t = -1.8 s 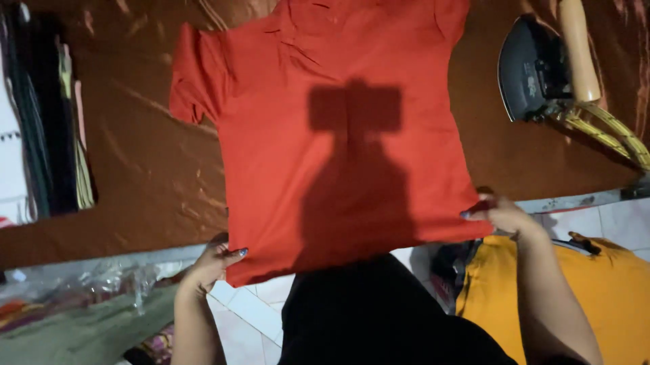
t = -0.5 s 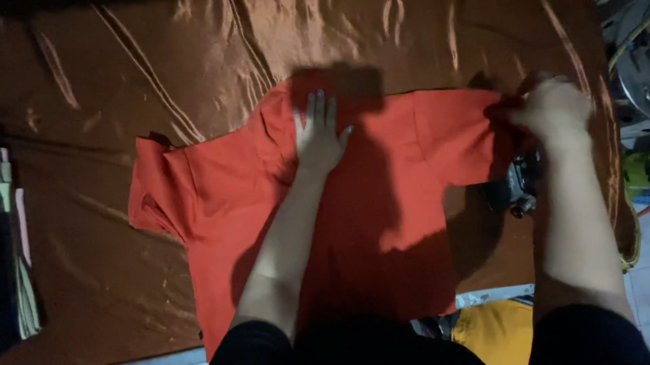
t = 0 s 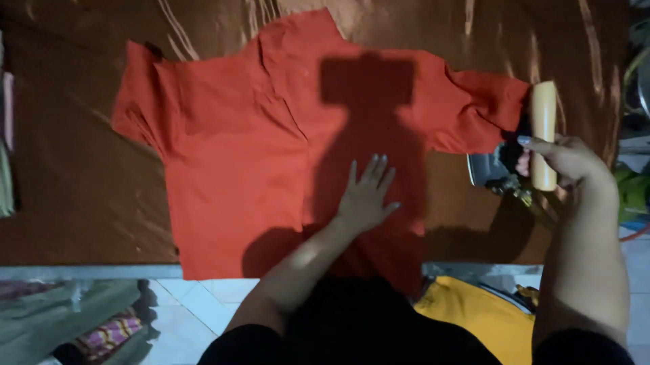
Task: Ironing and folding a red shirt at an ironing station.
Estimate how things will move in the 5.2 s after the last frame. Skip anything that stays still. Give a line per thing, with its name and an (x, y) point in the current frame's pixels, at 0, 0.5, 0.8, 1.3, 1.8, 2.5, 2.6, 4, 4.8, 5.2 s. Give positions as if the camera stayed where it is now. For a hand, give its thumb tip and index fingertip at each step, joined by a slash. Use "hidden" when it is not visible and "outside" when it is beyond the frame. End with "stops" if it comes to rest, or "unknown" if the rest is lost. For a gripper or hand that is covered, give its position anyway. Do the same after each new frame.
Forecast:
red short-sleeved shirt: (300, 162) (300, 162) (300, 162) (300, 162) (300, 162) (300, 162) (300, 162) (299, 164) (309, 152) (308, 158)
iron with wooden handle: (511, 150) (580, 127) (369, 170) (377, 71) (358, 57) (392, 164) (368, 155) (189, 101) (190, 163) (278, 172)
left hand: (398, 208)/(392, 170) (321, 192)/(305, 160) (308, 188)/(289, 159) (302, 180)/(278, 153) (295, 164)/(271, 137) (293, 166)/(270, 137) (291, 163)/(268, 137) (122, 122)/(115, 123) (118, 115)/(115, 126) (174, 137)/(141, 104)
right hand: (525, 139)/(528, 153) (619, 147)/(630, 127) (377, 171)/(396, 139) (391, 63)/(412, 59) (364, 53)/(393, 44) (407, 169)/(421, 163) (384, 155)/(404, 147) (190, 95)/(211, 83) (199, 168)/(211, 158) (290, 190)/(302, 174)

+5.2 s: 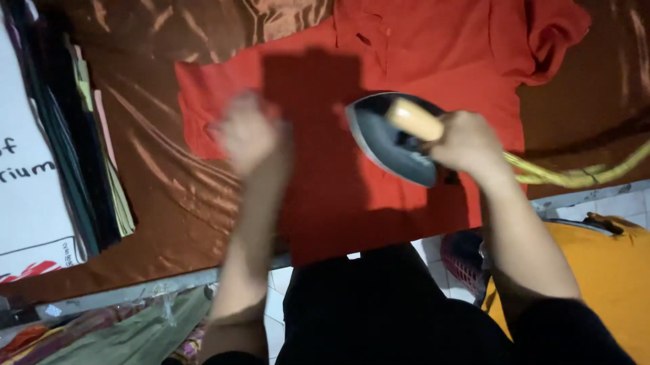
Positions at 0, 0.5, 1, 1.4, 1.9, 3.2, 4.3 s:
red short-sleeved shirt: (391, 127) (391, 127) (391, 127) (391, 127) (377, 132) (382, 121) (384, 127)
iron with wooden handle: (398, 137) (433, 141) (569, 104) (579, 92) stops
left hand: (286, 125)/(254, 97) (362, 147)/(340, 115) (394, 133)/(379, 105) (344, 51)/(336, 38) (338, 9)/(339, 0) outside (416, 21)/(402, 10)
right hand: (424, 149)/(428, 132) (466, 148)/(464, 138) (595, 101)/(610, 103) (618, 29)/outside outside outside (633, 54)/outside

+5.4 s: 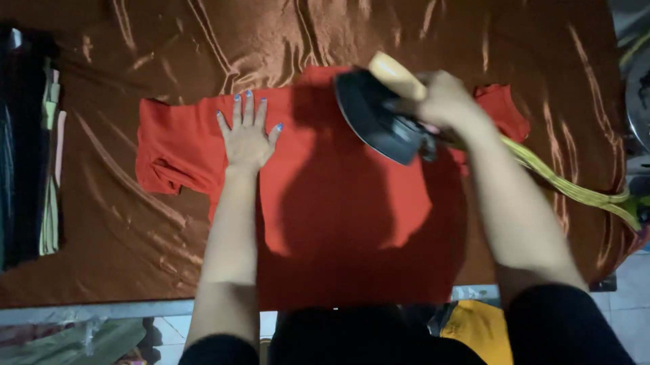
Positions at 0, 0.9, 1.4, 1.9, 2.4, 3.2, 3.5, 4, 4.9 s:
red short-sleeved shirt: (340, 193) (340, 193) (337, 190) (330, 189) (292, 154) (368, 140) (377, 145) (361, 152) (361, 182)
iron with wooden handle: (381, 112) (472, 219) (529, 185) stops
left hand: (280, 128)/(262, 100) (276, 128)/(258, 98) (265, 104)/(266, 80) (225, 96)/(228, 91) (155, 98)/(142, 75) (492, 169)/(491, 132) (247, 147)/(226, 138) (218, 177)/(209, 179) (277, 52)/(263, 40)
right hand: (393, 110)/(404, 93) (482, 225)/(501, 237) (527, 169)/(586, 159) (428, 87)/(431, 79) (309, 25)/outside (517, 92)/(553, 61) (448, 224)/(475, 236) (446, 244)/(458, 246) (460, 87)/(477, 78)

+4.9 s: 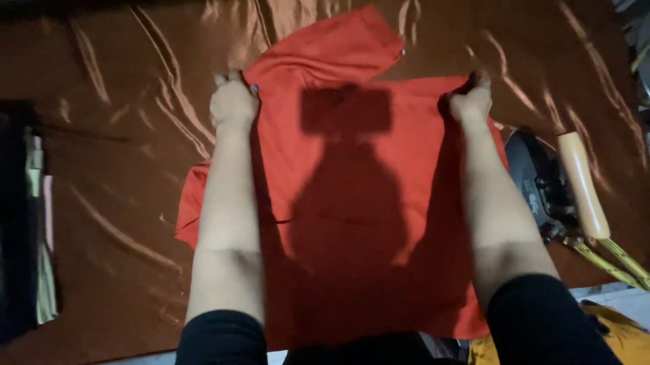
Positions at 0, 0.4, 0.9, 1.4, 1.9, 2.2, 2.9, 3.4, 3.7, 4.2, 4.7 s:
red short-sleeved shirt: (361, 203) (345, 153) (329, 161) stops
iron with wooden handle: (548, 188) (548, 188) (548, 188) (548, 188) (534, 191) (545, 171) (340, 71) (400, 78) (387, 139) (455, 161) (407, 142)
left hand: (250, 88)/(235, 78) (179, 27)/(177, 29) (248, 218)/(217, 196) (248, 240)/(219, 215) (321, 265)/(300, 233) (266, 211)/(239, 185) (247, 117)/(219, 89) (257, 129)/(234, 94) (334, 212)/(320, 176) (325, 208)/(312, 177) (305, 209)/(288, 180)
right hand: (451, 90)/(469, 78) (444, 33)/(443, 18) (412, 177)/(431, 156) (446, 231)/(475, 218) (545, 179)/(569, 188) (552, 156)/(577, 170) (343, 55)/(363, 52) (414, 71)/(438, 74) (401, 140)/(419, 136) (478, 168)/(492, 160) (423, 138)/(437, 133)

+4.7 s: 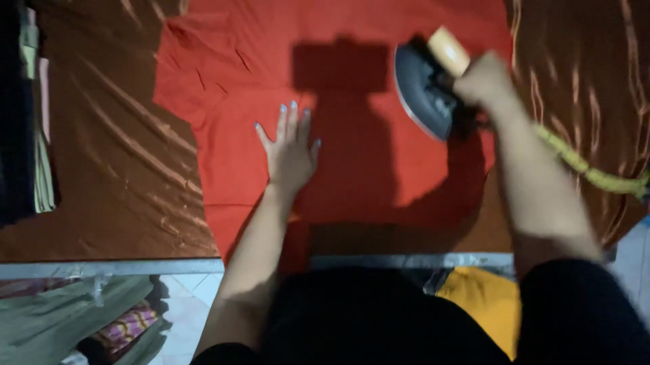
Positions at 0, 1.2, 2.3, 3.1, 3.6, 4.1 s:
red short-sleeved shirt: (340, 101) (340, 101) (350, 70) (345, 47) (345, 43) hidden
iron with wooden handle: (432, 89) (546, 149) stops
left hand: (316, 143)/(303, 110) (202, 218)/(196, 218) (193, 105)/(193, 105) (206, 131)/(194, 128) (277, 114)/(252, 82) (336, 139)/(339, 118)
right hand: (448, 87)/(463, 84) (447, 217)/(462, 207) (455, 130)/(462, 125) (469, 61)/(480, 56) outside unknown

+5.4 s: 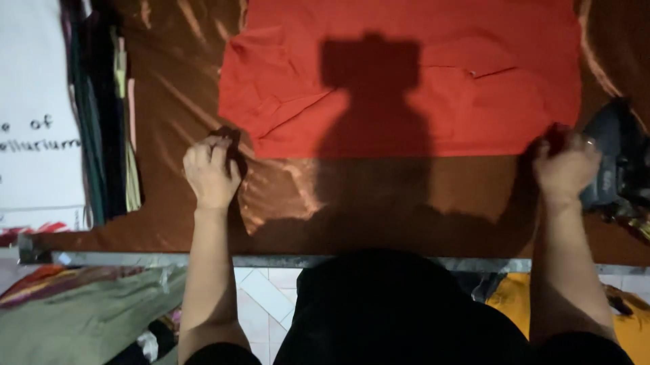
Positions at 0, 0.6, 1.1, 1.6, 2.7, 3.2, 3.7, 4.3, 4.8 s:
red short-sleeved shirt: (401, 76) (410, 71) (404, 117) (386, 131) (385, 123) (385, 123) (385, 123) (395, 125) (399, 156)
iron with wooden handle: (616, 162) (616, 162) (616, 162) (616, 162) hidden (444, 53) (608, 94) (626, 88) (626, 88)
left hand: (236, 160)/(233, 141) (269, 141)/(277, 124) (260, 208)/(266, 201) (261, 21)/(252, 13) (350, 98)/(335, 62) (337, 99)/(312, 63) (336, 97)/(313, 64) (274, 3)/outside (273, 125)/(274, 119)
right hand: (541, 150)/(561, 139) (528, 155)/(532, 128) (544, 216)/(545, 212) (511, 64)/(510, 39) unknown

